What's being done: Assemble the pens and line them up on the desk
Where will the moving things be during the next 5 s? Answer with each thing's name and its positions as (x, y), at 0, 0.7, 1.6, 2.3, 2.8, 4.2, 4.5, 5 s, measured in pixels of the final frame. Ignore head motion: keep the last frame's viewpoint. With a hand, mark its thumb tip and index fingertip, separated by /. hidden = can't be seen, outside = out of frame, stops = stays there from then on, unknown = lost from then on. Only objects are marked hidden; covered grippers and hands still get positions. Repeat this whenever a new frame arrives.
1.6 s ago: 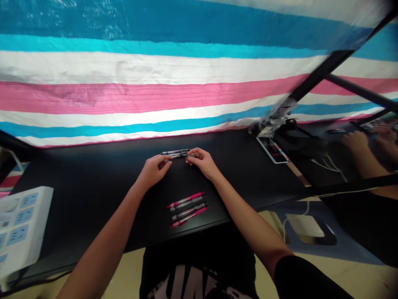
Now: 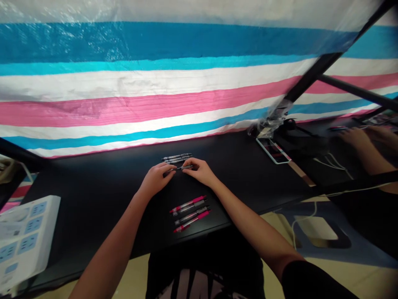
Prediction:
black gel pen: (178, 169) (180, 168) (179, 168) (180, 168) (171, 164) stops
left hand: (174, 171)/(178, 169) (174, 171)/(176, 170) (173, 172)/(176, 169) (176, 171)/(178, 169) (155, 155)/(167, 158) (152, 155)/(162, 167) stops

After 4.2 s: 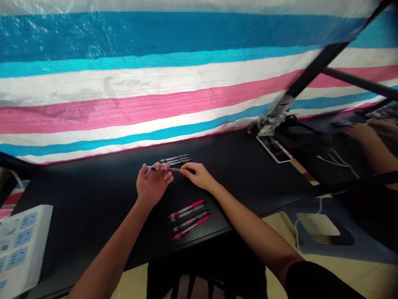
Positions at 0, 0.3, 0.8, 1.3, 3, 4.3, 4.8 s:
black gel pen: (167, 169) (167, 168) (167, 167) (170, 166) (176, 164) stops
left hand: (147, 160)/(158, 172) (149, 161)/(158, 171) (148, 160)/(157, 170) (153, 161)/(154, 168) (163, 169)/(164, 166) (198, 208)/(193, 202) (195, 204)/(192, 204)
right hand: (180, 171)/(182, 174) (180, 170)/(182, 174) (181, 169)/(182, 173) (183, 167)/(184, 170) (191, 162)/(189, 165) unknown

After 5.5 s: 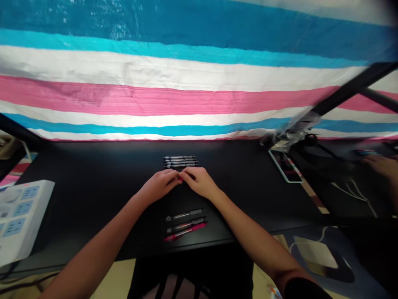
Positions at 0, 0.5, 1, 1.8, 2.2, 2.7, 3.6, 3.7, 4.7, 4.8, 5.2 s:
pink gel pen: (179, 179) (180, 176) (177, 175) (176, 175) (184, 175) (188, 174) (186, 173) stops
left hand: (181, 182)/(179, 184) (178, 179)/(178, 179) (177, 178)/(177, 177) (178, 177)/(177, 178) (179, 179)/(179, 179) (178, 177)/(177, 178) (176, 176)/(177, 177) (176, 177)/(177, 177) (174, 176)/(174, 177) stops
right hand: (180, 174)/(182, 180) (179, 178)/(180, 176) (181, 175)/(181, 177) (181, 173)/(183, 177) (191, 177)/(194, 173) (202, 169)/(199, 169) (202, 167)/(202, 166) (199, 169)/(200, 167) (198, 171)/(196, 169) stops

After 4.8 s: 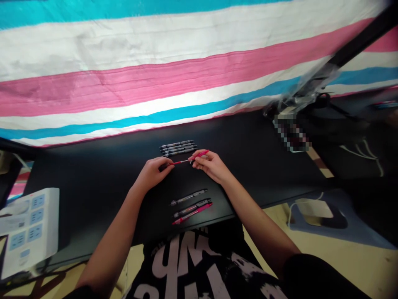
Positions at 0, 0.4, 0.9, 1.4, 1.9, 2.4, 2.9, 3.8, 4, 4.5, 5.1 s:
left hand: (173, 166)/(173, 167) (172, 165)/(174, 166) (173, 165)/(174, 166) (173, 166)/(174, 166) (174, 167)/(176, 168) (179, 169)/(179, 170) (174, 164)/(176, 165) (172, 163)/(172, 158) (173, 163)/(173, 160) (172, 164)/(175, 161) (173, 165)/(176, 162)
right hand: (195, 158)/(194, 156) (196, 159)/(195, 156) (196, 160)/(197, 156) (196, 160)/(197, 157) (193, 164)/(192, 161) (191, 167)/(188, 163) (191, 163)/(190, 159) (189, 162)/(190, 160) (189, 162)/(192, 159) (190, 159)/(190, 161) (189, 163)/(188, 160)

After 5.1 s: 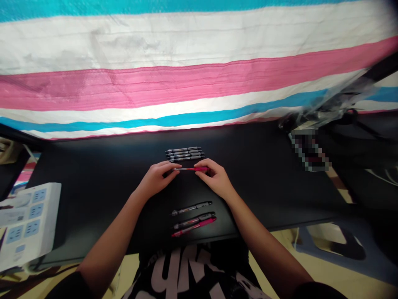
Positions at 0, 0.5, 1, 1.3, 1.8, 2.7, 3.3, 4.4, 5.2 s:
pink gel pen: (188, 169) (187, 175) (185, 173) (185, 173) (185, 172) (181, 168) stops
left hand: (178, 171)/(182, 168) (183, 177)/(188, 174) (181, 175)/(185, 173) (181, 175)/(185, 173) (181, 176)/(184, 173) (170, 161)/(172, 163) (162, 156)/(164, 162) (162, 162)/(167, 162) (162, 160)/(167, 160)
right hand: (196, 171)/(195, 167) (190, 176)/(191, 174) (193, 173)/(195, 173) (194, 171)/(198, 176) (194, 172)/(196, 172) (195, 171)/(198, 177) (192, 174)/(193, 179) stops

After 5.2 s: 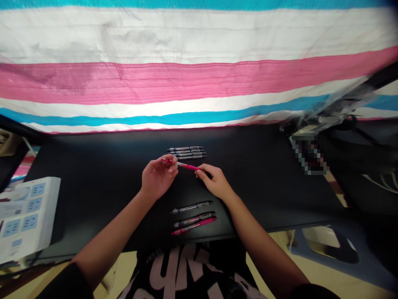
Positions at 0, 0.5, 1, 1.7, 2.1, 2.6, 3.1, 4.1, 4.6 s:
pink gel pen: (182, 165) (183, 165) (181, 165) (186, 163) stops
gray gel pen: (192, 207) (192, 207) (192, 207) (192, 207) (192, 207) (192, 207) (192, 207) (189, 172) (190, 170)
left hand: (164, 158)/(170, 158) (164, 160)/(168, 159) (162, 162)/(167, 158) (164, 156)/(168, 159) (173, 164)/(173, 162) (175, 163)/(176, 163) (189, 188)/(186, 184) (184, 175)/(186, 174) (183, 174)/(188, 170)
right hand: (197, 170)/(196, 176) (197, 170)/(196, 176) (197, 170)/(197, 175) (201, 167)/(199, 172) (204, 163)/(200, 164) (204, 163)/(202, 164) (204, 163)/(201, 166) (195, 172)/(194, 174) (194, 174)/(195, 169)

